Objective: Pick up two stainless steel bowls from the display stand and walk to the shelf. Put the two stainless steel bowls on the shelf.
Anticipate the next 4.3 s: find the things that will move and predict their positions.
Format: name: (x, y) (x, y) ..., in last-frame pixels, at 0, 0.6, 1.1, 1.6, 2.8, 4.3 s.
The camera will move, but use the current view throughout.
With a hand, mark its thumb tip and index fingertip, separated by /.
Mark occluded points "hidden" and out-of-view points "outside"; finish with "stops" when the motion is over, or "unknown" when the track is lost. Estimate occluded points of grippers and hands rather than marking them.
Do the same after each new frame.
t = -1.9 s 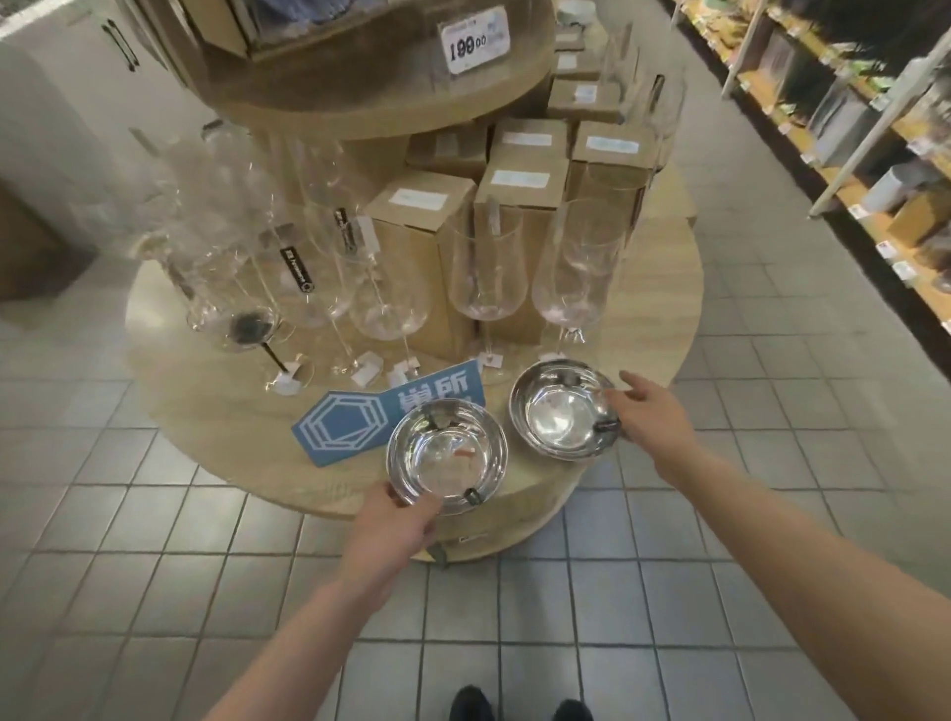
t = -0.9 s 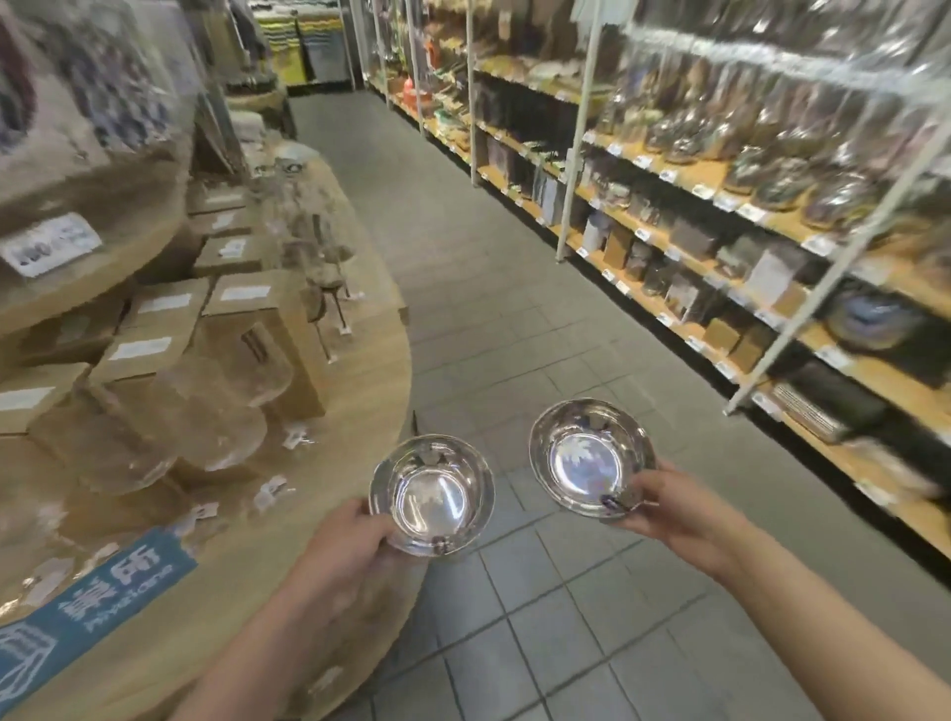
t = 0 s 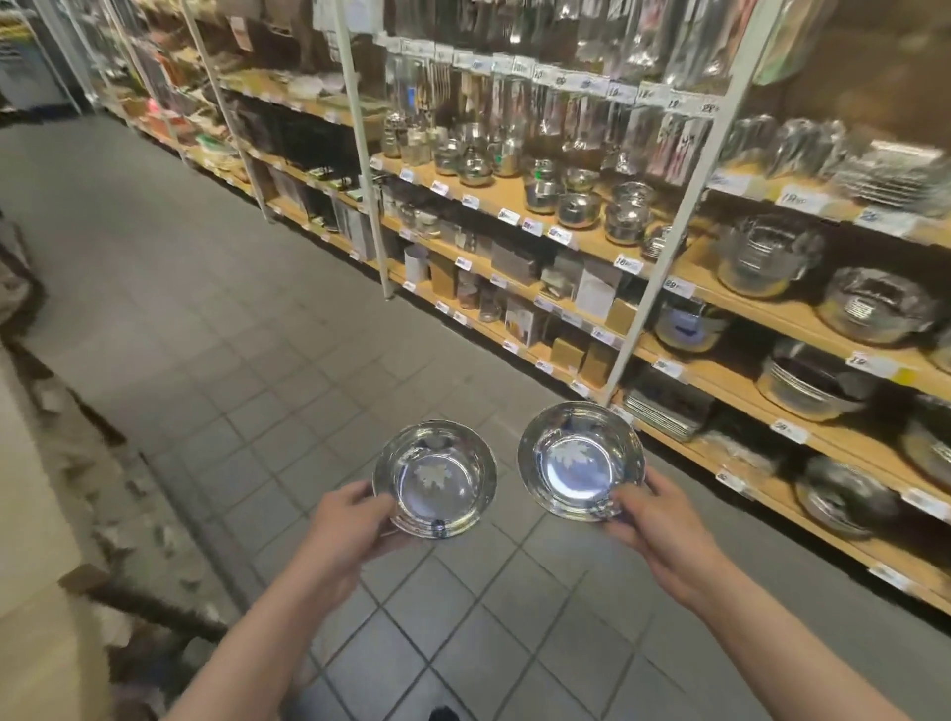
shiny stainless steel bowl: (434, 477) (454, 309) (439, 219) (409, 178) (495, 179) hidden
shiny stainless steel bowl: (581, 459) (546, 292) (511, 210) (474, 178) (517, 164) (504, 176)
left hand: (400, 509)/(408, 494) (426, 321)/(433, 319) (421, 225)/(425, 220) (394, 183)/(399, 178) (484, 184)/(485, 183) (491, 185)/(494, 188)
right hand: (599, 494)/(598, 466) (564, 314)/(564, 295) (522, 225)/(525, 220) (487, 195)/(486, 190) (517, 178)/(521, 174) (509, 180)/(508, 189)

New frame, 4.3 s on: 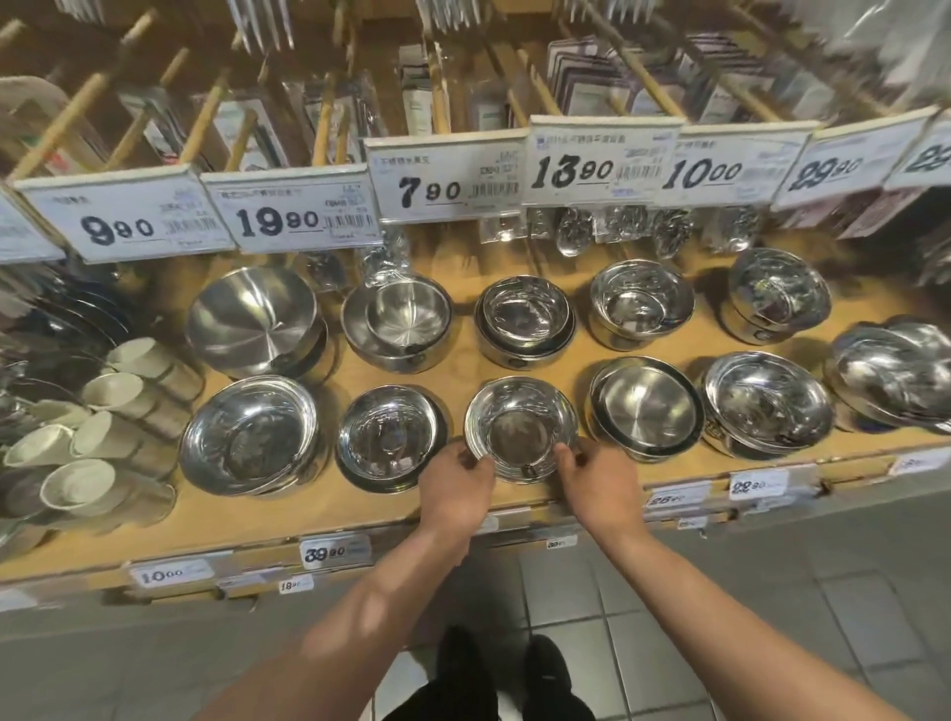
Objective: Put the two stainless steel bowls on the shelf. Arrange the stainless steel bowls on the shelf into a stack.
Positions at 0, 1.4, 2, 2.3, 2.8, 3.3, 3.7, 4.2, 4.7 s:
shiny stainless steel bowl: (250, 434) (250, 434) (250, 434) (257, 432) (303, 401) (480, 376) (530, 362) (557, 352) (538, 398)
left hand: (489, 456)/(487, 447) (323, 473)/(341, 469) (214, 473)/(208, 481) (235, 483)/(225, 481) (247, 442)/(251, 439) (426, 389)/(434, 393) (480, 368)/(493, 373) (521, 370)/(530, 372) (501, 435)/(519, 428)
right hand: (561, 439)/(564, 457) (565, 438)/(553, 443) (546, 441)/(528, 445) (519, 433)/(505, 450) (548, 431)/(533, 439) (703, 432)/(682, 432) (728, 404)/(717, 412) (729, 294)/(722, 284) (677, 280)/(670, 286)

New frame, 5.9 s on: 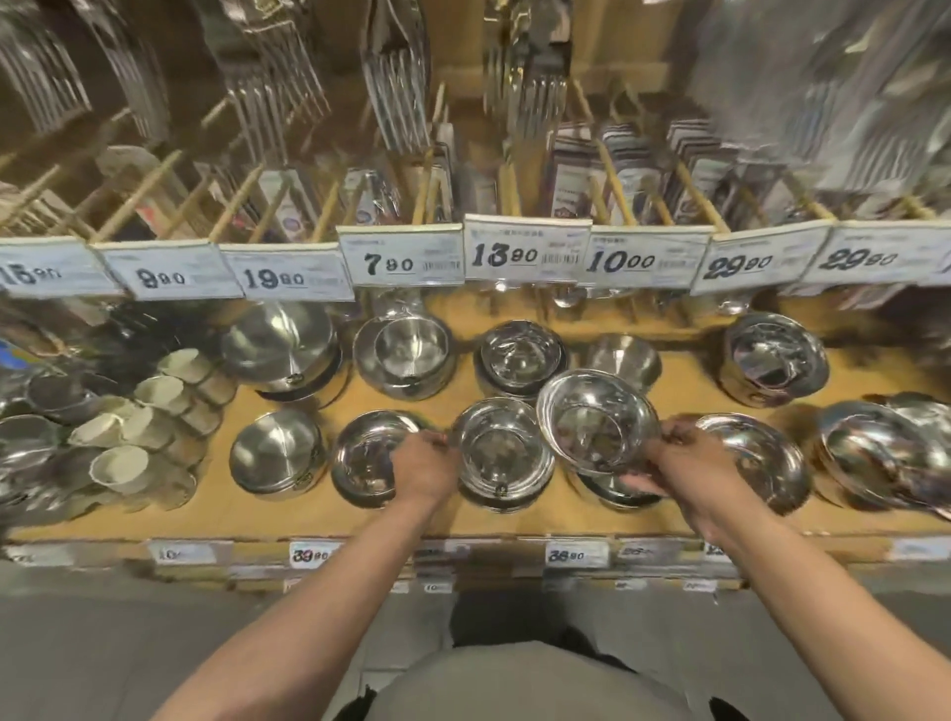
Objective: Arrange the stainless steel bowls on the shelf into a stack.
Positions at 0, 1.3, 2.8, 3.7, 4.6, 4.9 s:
shiny stainless steel bowl: (597, 421) (507, 454) (500, 447) stops
left hand: (457, 436)/(461, 455) (464, 454)/(459, 479) (456, 449)/(446, 450) (446, 459)/(446, 460) (440, 452)/(441, 444) (442, 455)/(440, 441)
right hand: (632, 450)/(629, 441) (544, 465)/(553, 486) (540, 454)/(556, 465) (537, 443)/(551, 461) (546, 446)/(557, 463) (547, 447)/(554, 461)

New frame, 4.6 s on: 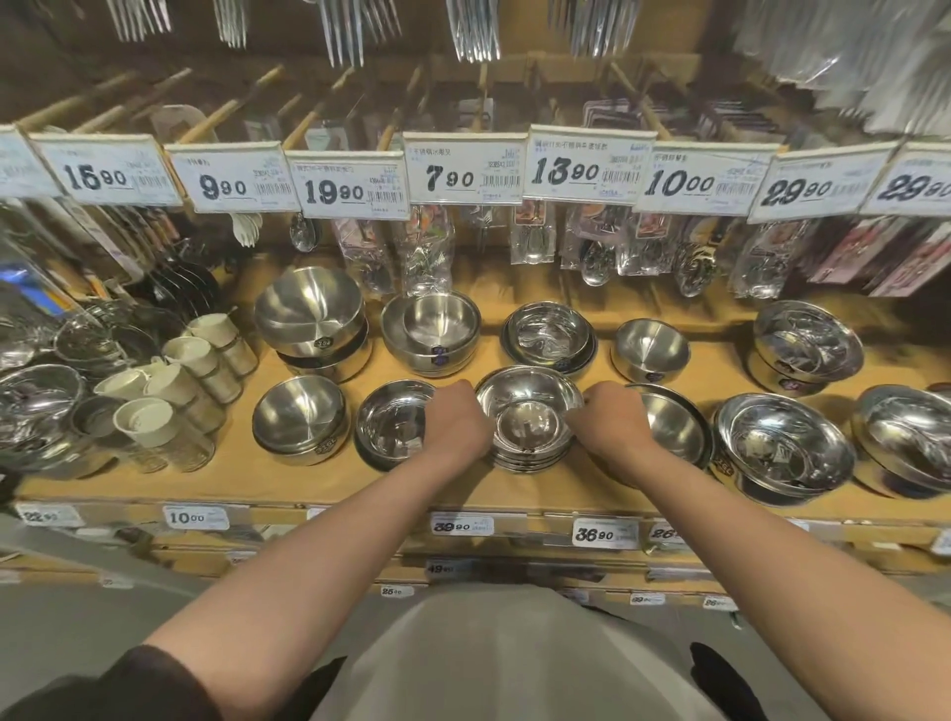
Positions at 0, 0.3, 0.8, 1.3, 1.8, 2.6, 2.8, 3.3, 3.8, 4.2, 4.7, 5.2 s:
shiny stainless steel bowl: (783, 443) (783, 443) (783, 443) (783, 443) (783, 443) (785, 435) (788, 418) (758, 412) hidden hidden hidden hidden
shiny stainless steel bowl: (906, 436) (906, 436) (906, 436) (906, 436) (906, 436) (926, 429) (933, 403) (777, 377) (635, 387) (555, 379) (531, 372) (529, 383)
left hand: (468, 418)/(469, 411) (470, 422)/(467, 409) (478, 422)/(466, 398) (593, 392)/(598, 391) (767, 446)/(714, 436) (754, 438)/(728, 420) (754, 427)/(734, 408) (718, 431)/(702, 411) (582, 432)/(581, 414) (503, 396)/(493, 389) (494, 368)/(478, 370) (494, 382)/(481, 389)
right hand: (577, 415)/(591, 428) (577, 417)/(587, 428) (572, 407)/(569, 420) (784, 417)/(769, 412) outside outside outside (831, 391)/(831, 388) (687, 388)/(692, 393) (600, 391)/(610, 374) (571, 380)/(579, 361) (572, 395)/(571, 386)

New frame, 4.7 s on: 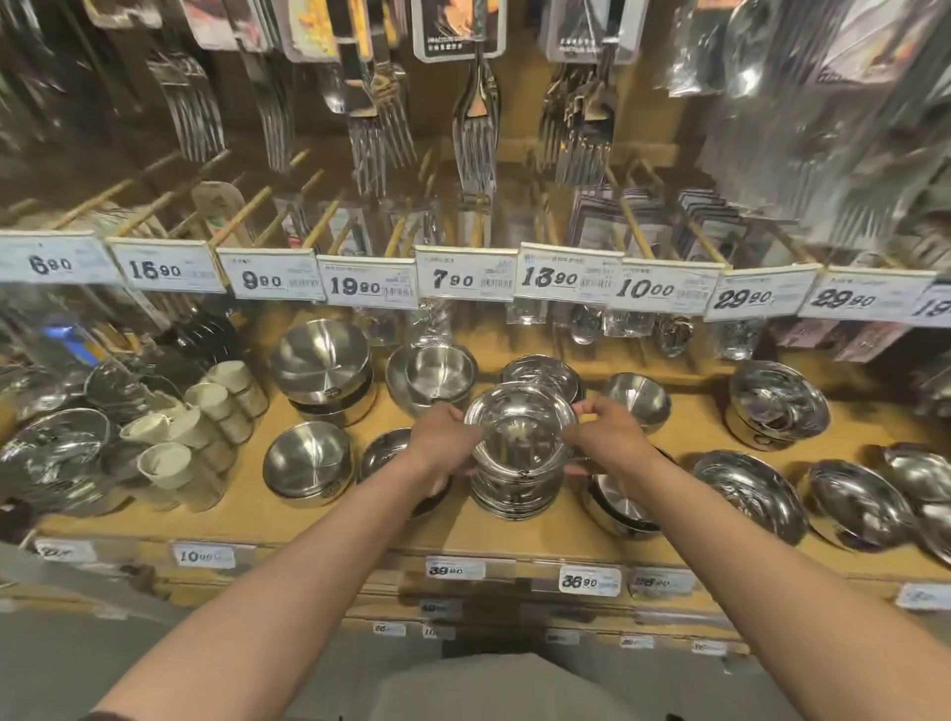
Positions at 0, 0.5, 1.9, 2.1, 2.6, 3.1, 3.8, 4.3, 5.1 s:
shiny stainless steel bowl: (522, 430) (520, 438) (517, 450) stops
shiny stainless steel bowl: (779, 401) (779, 401) (779, 401) (779, 401) (779, 401) (779, 401) (801, 400) (825, 448) (608, 420)
left hand: (488, 425)/(473, 426) (488, 436)/(476, 442) (473, 452)/(463, 460) (473, 449)/(467, 454) (573, 406)/(578, 399) (688, 410)/(695, 411) (648, 448)/(657, 434) (632, 446)/(645, 442) (457, 445)/(472, 443)
right hand: (558, 438)/(565, 420) (559, 451)/(558, 442) (556, 461)/(550, 458) (556, 454)/(553, 455) (783, 441)/(773, 446) (850, 414)/(847, 407) (828, 412)/(819, 405) (877, 459)/(857, 445) (649, 422)/(647, 417)

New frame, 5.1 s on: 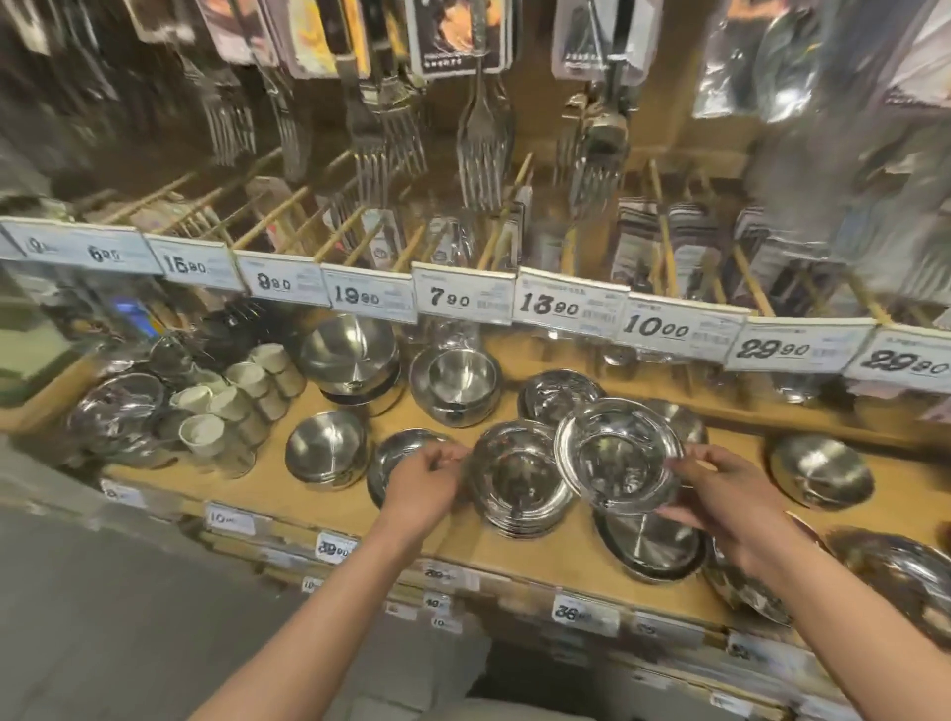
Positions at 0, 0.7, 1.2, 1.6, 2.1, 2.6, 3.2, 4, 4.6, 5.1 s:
shiny stainless steel bowl: (618, 455) (525, 465) (523, 465) (523, 463) (525, 463) (523, 463) (532, 468) stops
left hand: (458, 457)/(473, 458) (475, 449)/(473, 458) (486, 454)/(472, 455) (487, 448)/(473, 447) (476, 455)/(467, 461) (479, 450)/(471, 446) (548, 439)/(561, 433) (663, 547)/(682, 540) (623, 599)/(628, 591) (628, 537)/(617, 520)
right hand: (665, 463)/(665, 457) (570, 449)/(561, 461) (568, 478)/(571, 471) (561, 473)/(572, 469) (571, 476)/(571, 486) (569, 474)/(570, 492) (932, 602)/(908, 594) outside (943, 640)/(911, 613) (916, 626)/(894, 610)

